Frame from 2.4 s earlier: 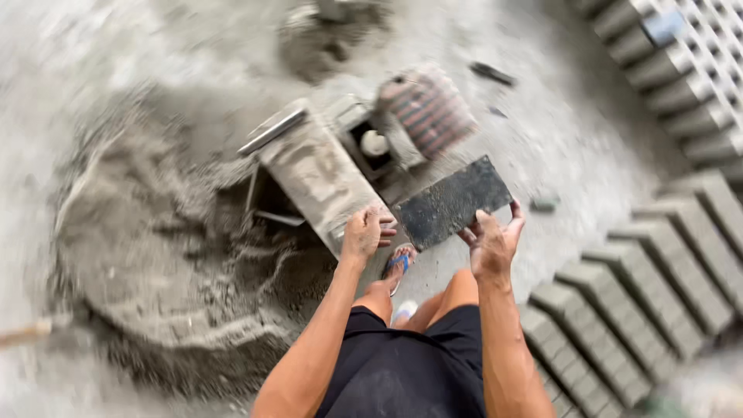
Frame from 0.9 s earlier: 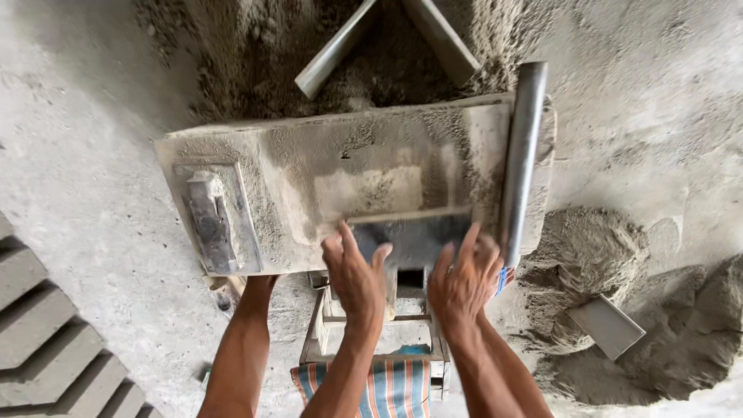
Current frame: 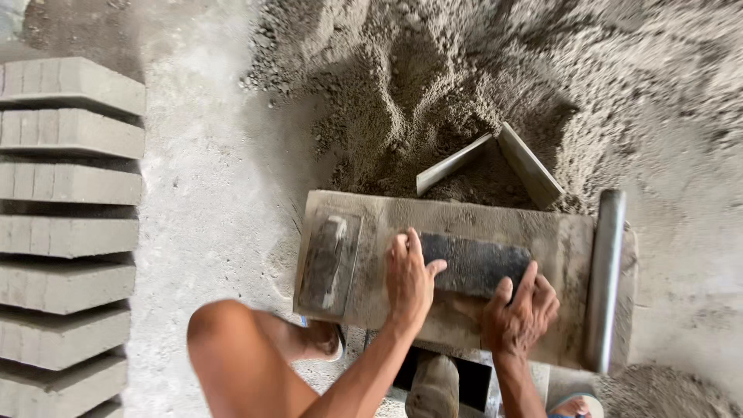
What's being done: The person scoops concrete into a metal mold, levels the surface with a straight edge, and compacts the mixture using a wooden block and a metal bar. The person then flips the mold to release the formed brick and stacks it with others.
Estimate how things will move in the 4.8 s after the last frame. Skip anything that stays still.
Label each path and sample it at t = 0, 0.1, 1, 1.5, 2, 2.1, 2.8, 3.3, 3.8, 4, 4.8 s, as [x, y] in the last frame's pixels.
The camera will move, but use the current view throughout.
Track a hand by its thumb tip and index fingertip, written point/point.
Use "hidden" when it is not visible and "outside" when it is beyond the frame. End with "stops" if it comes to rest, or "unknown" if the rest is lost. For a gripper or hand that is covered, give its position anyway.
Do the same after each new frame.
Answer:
metal brick mold with handles: [441, 376] [441, 376] [442, 372] [440, 373] [467, 378] [469, 343] [478, 262] stops
flat scraper board: [454, 164] [454, 164] [454, 164] [454, 164] [454, 164] [454, 164] [454, 164] [409, 102] [376, 138] [384, 140] [437, 92]
flat scraper board: [529, 166] [529, 166] [529, 166] [529, 166] [529, 166] [529, 166] [529, 166] [552, 144] [526, 150] [480, 145] [587, 113]
left hand: [446, 267]/[412, 237] [446, 268]/[411, 236] [372, 361]/[375, 340] [373, 347]/[368, 344] [349, 323]/[356, 351] [350, 294]/[358, 320] [417, 155]/[400, 152] [395, 124]/[385, 123] [377, 159]/[370, 168] [386, 160]/[384, 168] [433, 135]/[432, 133]
right hand: [511, 289]/[537, 269] [510, 288]/[537, 269] [523, 407]/[523, 377] [520, 381]/[517, 380] [613, 394]/[589, 389] [617, 354]/[588, 346] [597, 182]/[603, 170] [566, 163]/[571, 159] [528, 157]/[537, 172] [481, 154]/[481, 172] [571, 146]/[562, 148]

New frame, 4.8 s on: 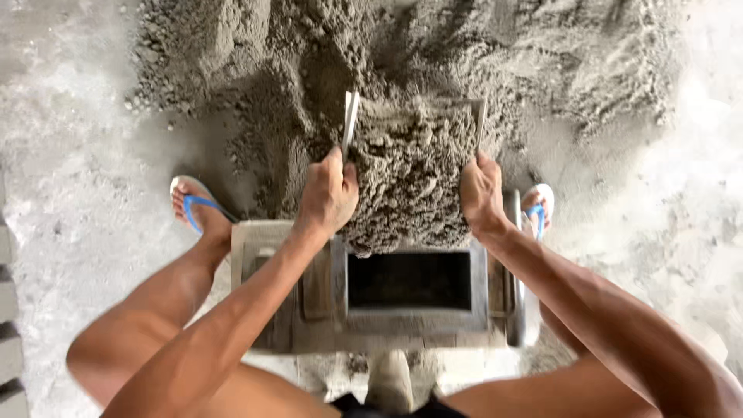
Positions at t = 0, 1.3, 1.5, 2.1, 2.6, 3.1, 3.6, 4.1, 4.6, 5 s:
flat scraper board: [348, 134] [412, 272] [383, 144] [358, 131] [336, 137] [335, 226] [375, 263] [422, 266] [368, 221] [373, 244]
flat scraper board: [481, 137] [434, 324] [463, 231] [365, 190] [383, 189] [379, 250] [440, 260] [412, 305] [411, 267] [453, 248]
left hand: [351, 173]/[349, 169] [383, 283]/[390, 273] [365, 186]/[364, 166] [345, 150]/[345, 145] [323, 151]/[325, 152] [334, 272]/[323, 251] [389, 319]/[368, 289] [390, 286]/[411, 276] [358, 285]/[349, 260] [384, 310]/[365, 278]
right hand: [472, 167]/[466, 167] [476, 328]/[469, 323] [497, 254]/[488, 241] [384, 192]/[388, 197] [400, 190]/[407, 196] [417, 249]/[399, 244] [471, 298]/[464, 267] [465, 313]/[446, 303] [467, 281]/[432, 268] [472, 310]/[465, 274]

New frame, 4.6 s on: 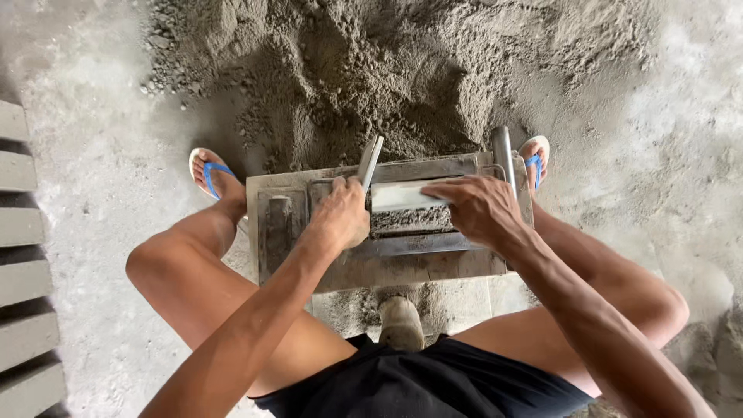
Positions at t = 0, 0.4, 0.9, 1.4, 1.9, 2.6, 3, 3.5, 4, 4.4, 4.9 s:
flat scraper board: [369, 166] [375, 184] [407, 195] [305, 193] [390, 127] [374, 138] stops
flat scraper board: [410, 195] [446, 171] [418, 235] [524, 189] [414, 120] [435, 129] stops
wooden press block with handle: hidden hidden hidden hidden hidden hidden hidden [227, 381] [195, 354] [272, 236] [437, 210]
round metal bar: [505, 180] [505, 180] [505, 180] [505, 180] [505, 180] [505, 180] [505, 180] [505, 180] [505, 180] [505, 180] [511, 205]
left hand: [363, 222]/[354, 203] [388, 238]/[369, 215] [374, 210]/[393, 202] [302, 207]/[295, 206] [376, 138]/[375, 130] [312, 203]/[323, 208] [210, 208]/[218, 208] [243, 357]/[206, 358] [200, 355]/[185, 349] [301, 249]/[278, 210] [489, 235]/[460, 202]
right hand: [461, 201]/[429, 195] [467, 226]/[459, 196] [475, 235]/[461, 232] [516, 212]/[516, 228] [433, 131]/[433, 129] [500, 208]/[498, 219] [470, 166]/[473, 179] [180, 347]/[176, 336] [146, 326]/[136, 329] [492, 183]/[494, 170] [505, 191]/[520, 195]

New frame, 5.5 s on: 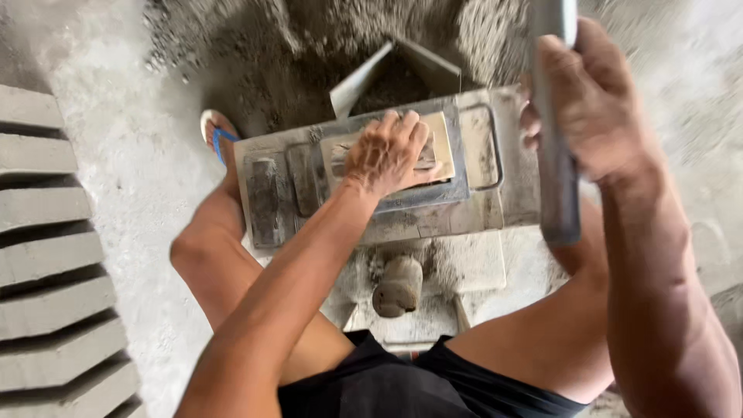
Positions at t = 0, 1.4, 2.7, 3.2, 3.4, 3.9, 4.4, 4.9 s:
wooden press block with handle: [389, 154] [397, 146] [390, 158] [392, 149] [387, 148] [395, 157] [395, 158] [309, 112]
round metal bar: [556, 110] [396, 184] [399, 192] [402, 185] [423, 213] [469, 141] [473, 153] [473, 153]
left hand: [446, 176]/[408, 143] [346, 213]/[337, 146] [349, 211]/[337, 143] [351, 211]/[339, 139] [357, 207]/[340, 137] [409, 188]/[395, 149] [411, 193]/[393, 154] [273, 189]/[246, 143]
right hand: [548, 51]/[536, 48] [373, 163]/[387, 185] [386, 173]/[395, 196] [384, 190]/[387, 220] [413, 184]/[405, 213] [494, 153]/[498, 144] [490, 148]/[491, 135] [257, 178]/[257, 149]

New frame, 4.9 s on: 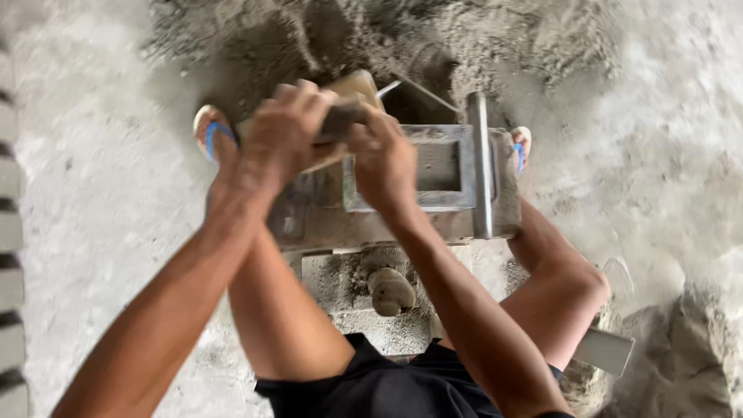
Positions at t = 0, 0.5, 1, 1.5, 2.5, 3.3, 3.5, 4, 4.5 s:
wooden press block with handle: [333, 120] [226, 304] [232, 315] stops
flat metal scoop trowel: [605, 351] [605, 351] [605, 351] [605, 351] [605, 351] [519, 370] [537, 371] [651, 403] [620, 236]
left hand: [335, 161]/[326, 114] [206, 326]/[178, 312] [195, 171]/[191, 156] [392, 152]/[401, 136] [649, 229]/[648, 220] [615, 352]/[591, 346] [625, 354]/[598, 345] [708, 356]/[689, 345] [481, 159]/[482, 143]
right hand: [349, 138]/[351, 115] [206, 322]/[195, 299] [247, 193]/[240, 171] [419, 149]/[416, 134] [651, 298]/[645, 301] [516, 368]/[505, 376] [539, 365]/[529, 370] [628, 400]/[631, 411] [595, 253]/[611, 251]

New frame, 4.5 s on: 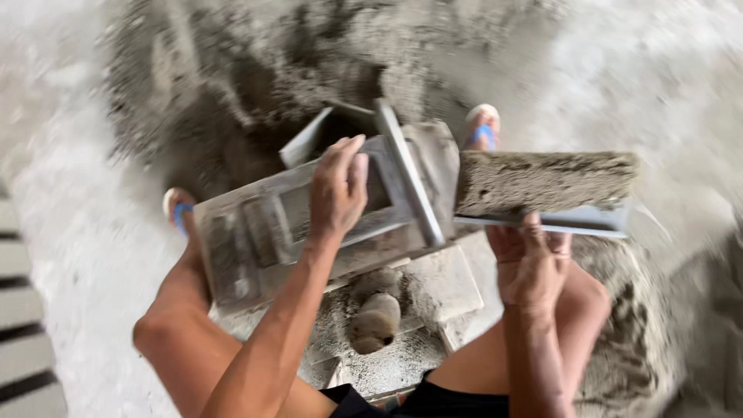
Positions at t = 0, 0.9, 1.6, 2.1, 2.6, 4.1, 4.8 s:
flat metal scoop trowel: [543, 197] [283, 193] [377, 166] [359, 144] [356, 174] [355, 139] [293, 200]
left hand: [365, 162]/[366, 144] [211, 212]/[213, 183] [291, 198]/[288, 174] [283, 194]/[284, 171] [280, 198]/[280, 171] [287, 202]/[279, 177] [190, 237]/[180, 207]
right hand: [531, 220]/[547, 214] [325, 195]/[339, 171] [396, 174]/[422, 144] [383, 161]/[390, 141] [368, 185]/[384, 169] [382, 163]/[396, 141] [328, 211]/[343, 192]

